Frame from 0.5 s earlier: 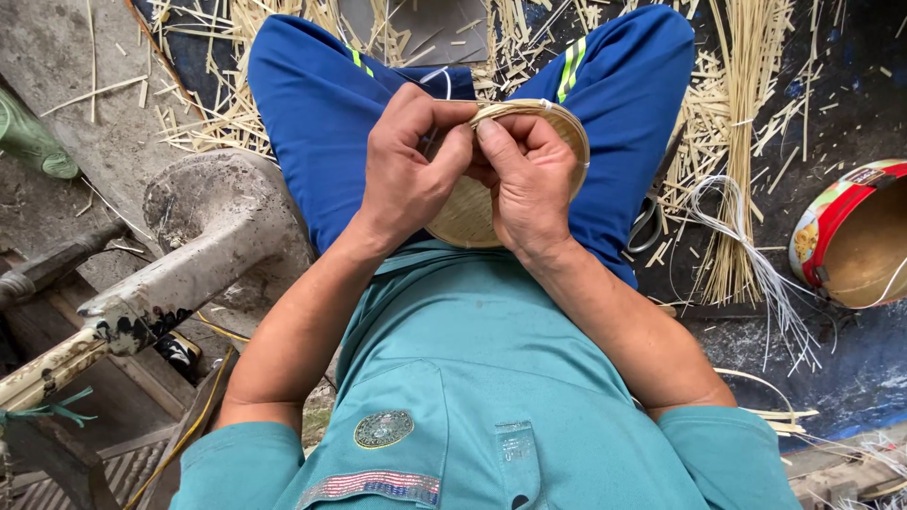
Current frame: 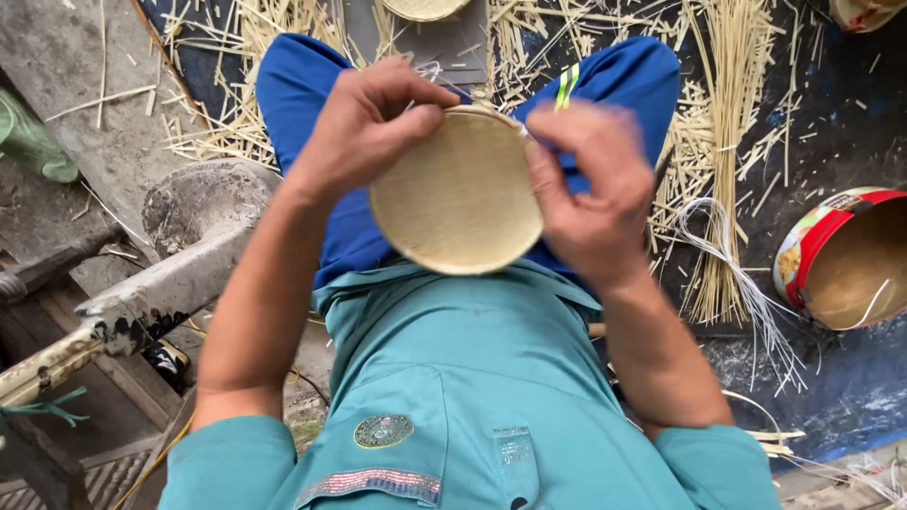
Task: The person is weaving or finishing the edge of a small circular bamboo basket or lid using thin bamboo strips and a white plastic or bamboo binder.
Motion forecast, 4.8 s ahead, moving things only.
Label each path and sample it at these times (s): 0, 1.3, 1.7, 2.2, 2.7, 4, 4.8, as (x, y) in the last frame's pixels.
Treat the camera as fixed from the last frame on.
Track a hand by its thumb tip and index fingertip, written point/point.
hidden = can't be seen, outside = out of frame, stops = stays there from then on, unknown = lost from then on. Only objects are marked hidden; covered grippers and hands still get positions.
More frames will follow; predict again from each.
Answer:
small round woven bamboo basket: (458, 190) (479, 222) (483, 224) (485, 224) (487, 224) (490, 221) (478, 195)
thin white binding strip: (513, 123) (454, 104) (446, 103) (454, 103) (448, 94) (494, 92) (590, 37)
left hand: (437, 111)/(448, 98) (458, 140)/(450, 145) (465, 146)/(456, 149) (457, 141)/(458, 143) (464, 147)/(459, 146) (477, 139)/(476, 137) (448, 113)/(450, 111)
right hand: (517, 142)/(515, 136) (506, 142)/(505, 142) (507, 143)/(509, 146) (506, 139)/(511, 141) (512, 140)/(510, 143) (514, 104)/(503, 92) outside

